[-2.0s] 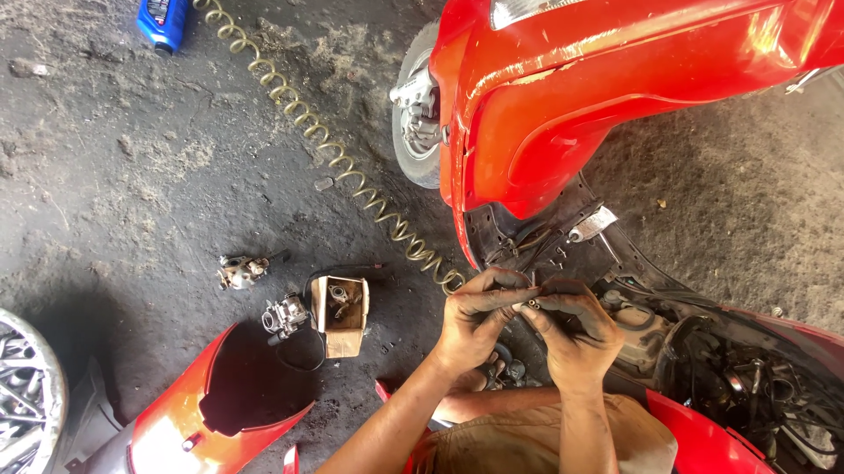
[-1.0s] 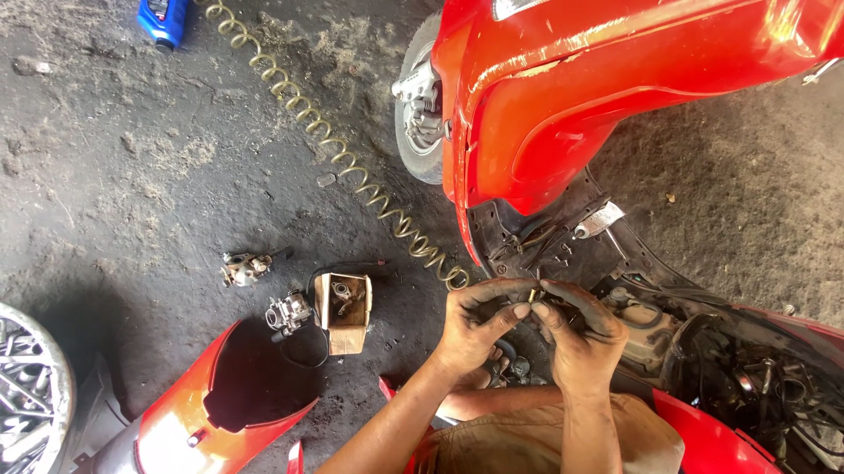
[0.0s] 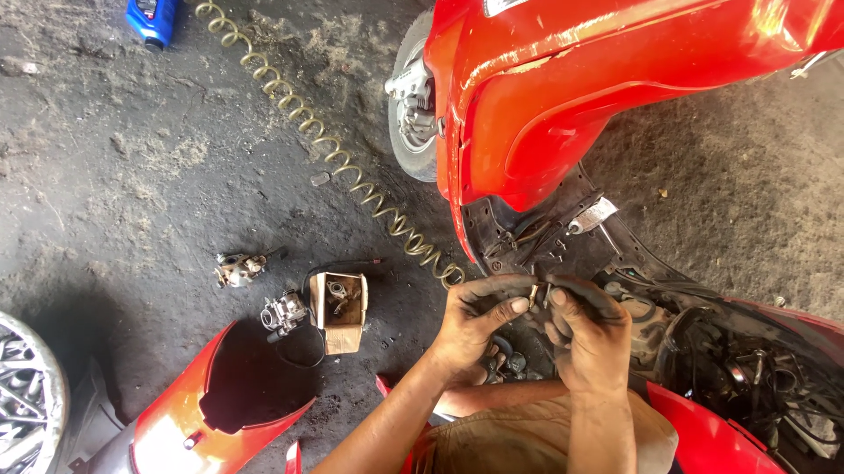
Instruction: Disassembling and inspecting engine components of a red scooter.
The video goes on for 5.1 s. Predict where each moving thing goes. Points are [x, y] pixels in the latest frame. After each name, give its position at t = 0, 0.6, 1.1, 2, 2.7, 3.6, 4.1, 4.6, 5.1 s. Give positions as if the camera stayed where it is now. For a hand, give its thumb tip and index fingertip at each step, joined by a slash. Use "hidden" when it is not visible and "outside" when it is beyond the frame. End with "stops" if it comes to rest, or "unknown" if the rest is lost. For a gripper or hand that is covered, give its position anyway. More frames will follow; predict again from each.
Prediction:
small brass carburetor jet: [547, 295] [545, 301] [541, 299] [527, 294] [531, 295] [532, 298] stops
right hand: [558, 295]/[555, 279] [549, 300]/[559, 285] [549, 300]/[557, 292] [533, 311]/[538, 295] [533, 312]/[540, 298] [536, 317]/[542, 302] [538, 319]/[543, 304] [539, 319]/[542, 302] [544, 308]/[541, 303]

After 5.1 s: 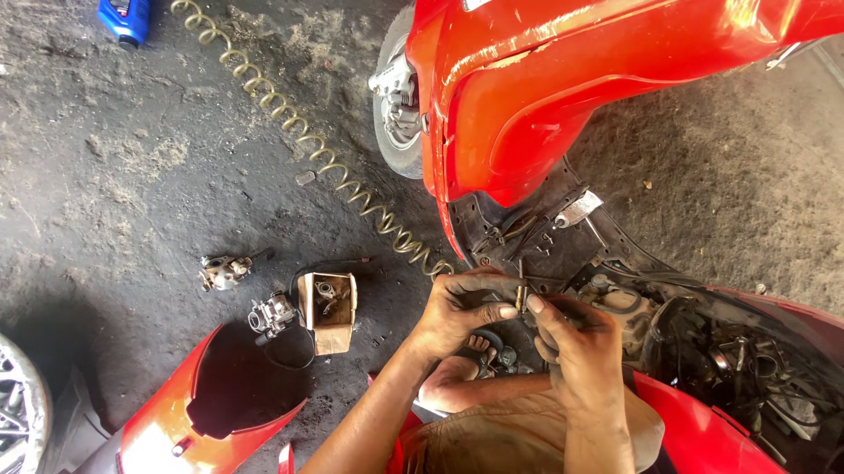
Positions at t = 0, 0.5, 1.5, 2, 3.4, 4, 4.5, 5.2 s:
right hand: [537, 305]/[535, 300] [530, 301]/[527, 305] [539, 299]/[532, 302] [535, 304]/[541, 292] [519, 309]/[523, 290] [519, 305]/[526, 286] [521, 303]/[532, 283] unknown

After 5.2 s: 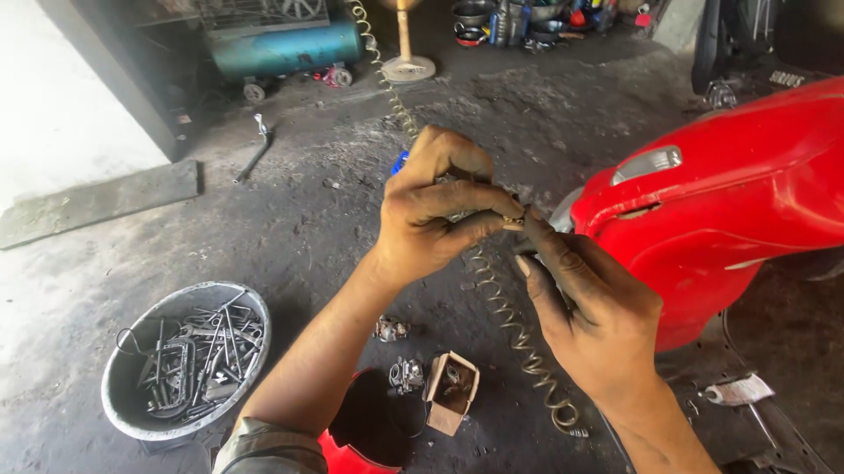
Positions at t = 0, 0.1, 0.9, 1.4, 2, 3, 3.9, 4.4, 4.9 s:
small brass carburetor jet: [513, 220] [517, 229] [551, 251] [530, 255] [522, 264] [538, 275] [546, 288] stops
left hand: [512, 232]/[511, 203] [517, 241]/[516, 213] [555, 265]/[548, 241] [536, 268]/[526, 249] [529, 274]/[519, 257] [542, 281]/[534, 269] [547, 296]/[546, 277] [548, 300]/[547, 283] [549, 302]/[548, 286]
right hand: [523, 261]/[532, 216] [529, 269]/[537, 222] [560, 283]/[567, 244] [536, 274]/[539, 247] [531, 279]/[532, 257] [547, 291]/[548, 263] [551, 298]/[553, 277] [552, 305]/[558, 285] [554, 307]/[562, 291]

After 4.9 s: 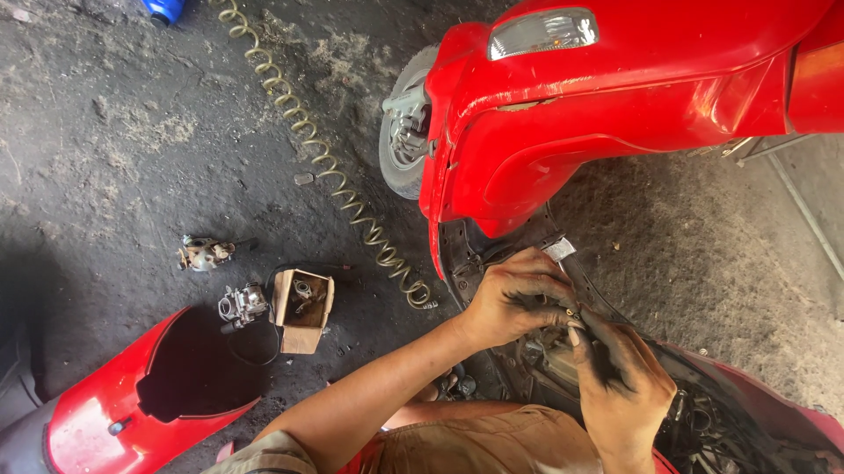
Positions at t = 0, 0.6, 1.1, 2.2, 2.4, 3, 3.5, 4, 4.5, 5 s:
small brass carburetor jet: [570, 313] [572, 315] [578, 314] [526, 286] [527, 285] [526, 286] [515, 275] [524, 272] [532, 269] [532, 269]
left hand: [571, 327]/[571, 302] [569, 327]/[574, 303] [583, 327]/[586, 305] [529, 295]/[527, 284] [530, 295]/[528, 283] [530, 297]/[525, 281] [516, 283]/[515, 275] [515, 270]/[515, 264] [508, 243]/[506, 237] [555, 286]/[543, 279]
right hand: [575, 332]/[589, 311] [576, 333]/[595, 313] [585, 337]/[599, 318] [527, 277]/[526, 260] [526, 278]/[524, 261] [550, 290]/[548, 279] [607, 267]/[601, 261] [609, 272]/[605, 271] [612, 277]/[607, 277] [643, 370]/[654, 366]

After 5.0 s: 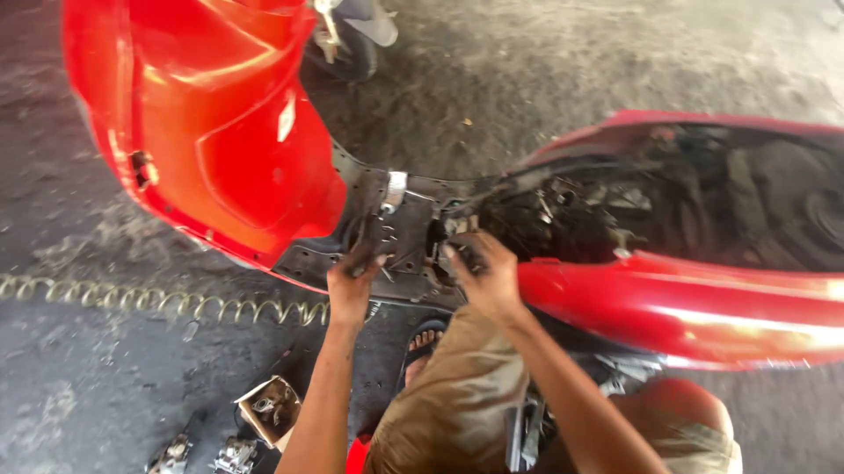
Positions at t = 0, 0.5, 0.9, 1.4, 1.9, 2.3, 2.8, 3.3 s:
open carburetor with reddish float: [559, 200] [559, 200] [538, 201] [540, 188] stops
left hand: [374, 252]/[374, 252] [497, 185]/[494, 183] [541, 198]/[521, 185] [555, 204]/[515, 174] [541, 217]/[533, 170] stops
right hand: [452, 250]/[456, 238] [665, 263]/[672, 256] [616, 178]/[622, 170] [566, 167]/[566, 159] [567, 175]/[561, 165] [559, 191]/[552, 177] [554, 201]/[547, 188] [555, 185]/[548, 188]

